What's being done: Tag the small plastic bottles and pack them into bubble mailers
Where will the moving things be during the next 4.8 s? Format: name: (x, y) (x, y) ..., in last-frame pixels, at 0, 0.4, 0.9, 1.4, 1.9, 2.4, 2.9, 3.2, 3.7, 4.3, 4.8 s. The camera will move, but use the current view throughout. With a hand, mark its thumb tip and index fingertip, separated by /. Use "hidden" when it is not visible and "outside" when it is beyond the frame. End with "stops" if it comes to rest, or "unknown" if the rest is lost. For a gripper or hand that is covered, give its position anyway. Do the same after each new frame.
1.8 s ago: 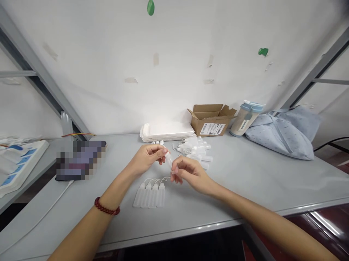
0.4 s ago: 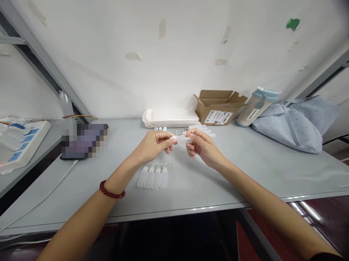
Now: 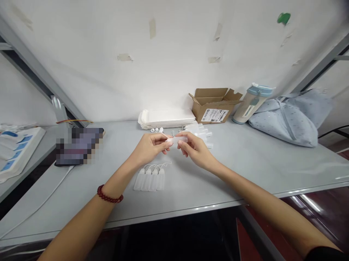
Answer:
small translucent plastic bottle: (178, 141) (179, 140) (177, 142) (176, 142) (178, 146) (178, 145) (194, 123) (198, 122) (196, 125) (194, 126) hidden
left hand: (174, 143)/(175, 143) (172, 136)/(172, 147) (174, 139)/(173, 149) (176, 139)/(175, 148) (178, 147)/(173, 156) (178, 145)/(174, 153) (153, 137)/(154, 133) (152, 137)/(157, 130) (157, 137)/(159, 131) (153, 137)/(153, 141) (149, 140)/(150, 143)
right hand: (179, 141)/(176, 138) (181, 139)/(178, 138) (182, 135)/(185, 149) (180, 139)/(176, 144) (180, 139)/(187, 149) (179, 139)/(186, 149) (199, 121)/(194, 126) (203, 120)/(200, 121) (199, 127)/(196, 125) (197, 129)/(196, 125) (190, 132)/(187, 129)

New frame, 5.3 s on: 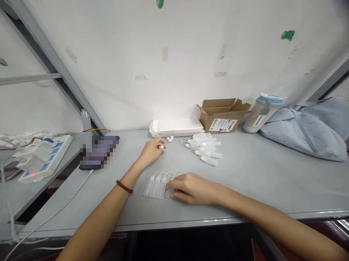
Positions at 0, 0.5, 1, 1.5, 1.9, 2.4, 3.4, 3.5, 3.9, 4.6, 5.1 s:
small translucent plastic bottle: (168, 190) (179, 175) (180, 157) (183, 158) (183, 157) (183, 158) (184, 157) (183, 157) (182, 158) (188, 154) (185, 151)
small white plastic cap: (162, 146) (171, 148) (175, 147) (176, 148) (177, 148) (178, 149) (180, 149) (180, 149) (179, 152) (181, 149) hidden
left hand: (164, 150)/(166, 145) (176, 151)/(173, 150) (178, 146)/(178, 147) (182, 147)/(184, 146) (180, 147)/(183, 144) (179, 146)/(179, 140) (182, 150)/(181, 145) (182, 151)/(181, 144) (183, 152)/(181, 153) (183, 153)/(183, 151) (182, 149)/(179, 155)
right hand: (173, 196)/(168, 195) (179, 180)/(178, 181) (183, 166)/(179, 166) (187, 163)/(180, 167) (189, 161)/(184, 168) (188, 161)/(189, 166) (190, 161)/(190, 164) (189, 163)/(190, 165) (188, 165)/(189, 166) (191, 153)/(191, 151) (187, 152)/(187, 152)

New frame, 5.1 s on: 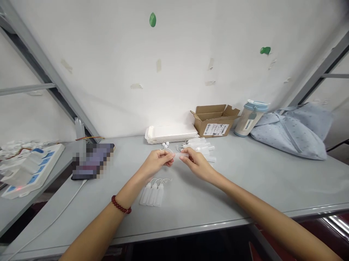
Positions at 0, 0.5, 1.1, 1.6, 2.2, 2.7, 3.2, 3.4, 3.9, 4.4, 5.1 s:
small translucent plastic bottle: (180, 156) (180, 156) (182, 158) (179, 161) (199, 139) (199, 141) hidden hidden hidden hidden hidden
small translucent plastic bottle: (159, 195) (159, 195) (159, 195) (159, 195) (159, 195) (159, 195) (159, 195) (159, 195) (160, 194) (167, 188) (174, 163)
small white plastic cap: (163, 145) (163, 145) (163, 145) (163, 145) hidden hidden hidden hidden hidden hidden (171, 155)
left hand: (176, 154)/(174, 161) (177, 154)/(177, 161) (179, 158)/(177, 167) (179, 162)/(169, 172) (167, 155)/(167, 148) (168, 157)/(169, 150) (168, 157)/(168, 150) (168, 156)/(170, 150) (169, 156)/(171, 151) (162, 154)/(166, 154) (173, 155)/(173, 157)
right hand: (181, 157)/(181, 157) (183, 153)/(181, 156) (183, 152)/(186, 161) (181, 155)/(189, 163) (200, 137)/(197, 135) (197, 140)/(196, 137) (172, 180)/(168, 176) (169, 196)/(161, 189) (166, 201)/(158, 197) (168, 199)/(168, 196) (175, 175)/(172, 172)

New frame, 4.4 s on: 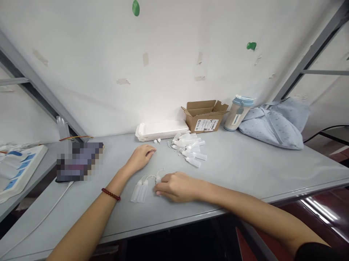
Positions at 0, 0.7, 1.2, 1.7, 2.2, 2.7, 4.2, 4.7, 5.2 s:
small translucent plastic bottle: (158, 184) (165, 160) (166, 161) (170, 159) (170, 159) (168, 160) (170, 157) (170, 155) (171, 152)
left hand: (154, 151)/(158, 152) (164, 151)/(164, 154) (165, 152)/(167, 151) (166, 154)/(166, 155) (166, 155)/(167, 149) (168, 153)/(168, 155) (167, 151)/(164, 163) (168, 150)/(167, 157) (167, 151)/(168, 154)
right hand: (159, 195)/(159, 192) (166, 171)/(163, 169) (170, 170)/(165, 168) (176, 166)/(172, 163) (169, 162)/(174, 161) (170, 164)/(173, 164) (170, 157)/(175, 158) (170, 156)/(175, 156) (174, 151)/(172, 155)

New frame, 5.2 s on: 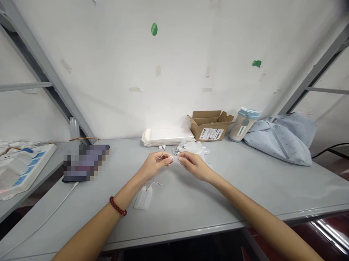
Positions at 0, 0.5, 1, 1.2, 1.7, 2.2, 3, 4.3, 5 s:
small translucent plastic bottle: (177, 159) (175, 161) (178, 161) (177, 160) (179, 162) (177, 161) (197, 141) hidden hidden
small translucent plastic bottle: (147, 199) (147, 199) (147, 199) (147, 199) (147, 199) (147, 199) (147, 199) (147, 199) (161, 193)
small white plastic cap: (160, 147) (160, 147) (160, 147) (160, 147) (160, 147) (160, 147) hidden hidden (161, 161)
left hand: (173, 158)/(173, 161) (173, 155)/(173, 167) (177, 159)/(174, 169) (176, 156)/(171, 170) (178, 163)/(175, 168) (175, 163)/(173, 172) (162, 154)/(165, 148) (159, 159)/(164, 162) (162, 163)/(164, 162)
right hand: (179, 158)/(178, 163) (178, 161)/(175, 160) (180, 154)/(185, 164) (180, 155)/(181, 164) (181, 153)/(188, 163) (179, 156)/(182, 164) (196, 142)/(196, 139) (151, 221)/(146, 198) (158, 207)/(158, 197)

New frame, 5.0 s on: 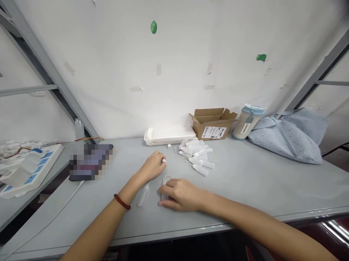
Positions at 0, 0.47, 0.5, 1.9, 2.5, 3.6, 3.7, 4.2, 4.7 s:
small translucent plastic bottle: (164, 192) (172, 163) (172, 162) (182, 163) (181, 163) (182, 165) (181, 164) stops
small white plastic cap: (164, 160) (166, 159) (167, 160) (175, 161) stops
left hand: (164, 162)/(167, 161) (169, 156)/(169, 160) (170, 157)/(170, 160) (178, 160)/(177, 165) (177, 160)/(176, 164) (178, 162)/(175, 169) (179, 164)/(178, 166) (176, 155)/(172, 170) (177, 156)/(177, 164)
right hand: (161, 206)/(161, 196) (171, 176)/(168, 170) (171, 175)/(168, 169) (184, 159)/(184, 160) (182, 155)/(180, 159) stops

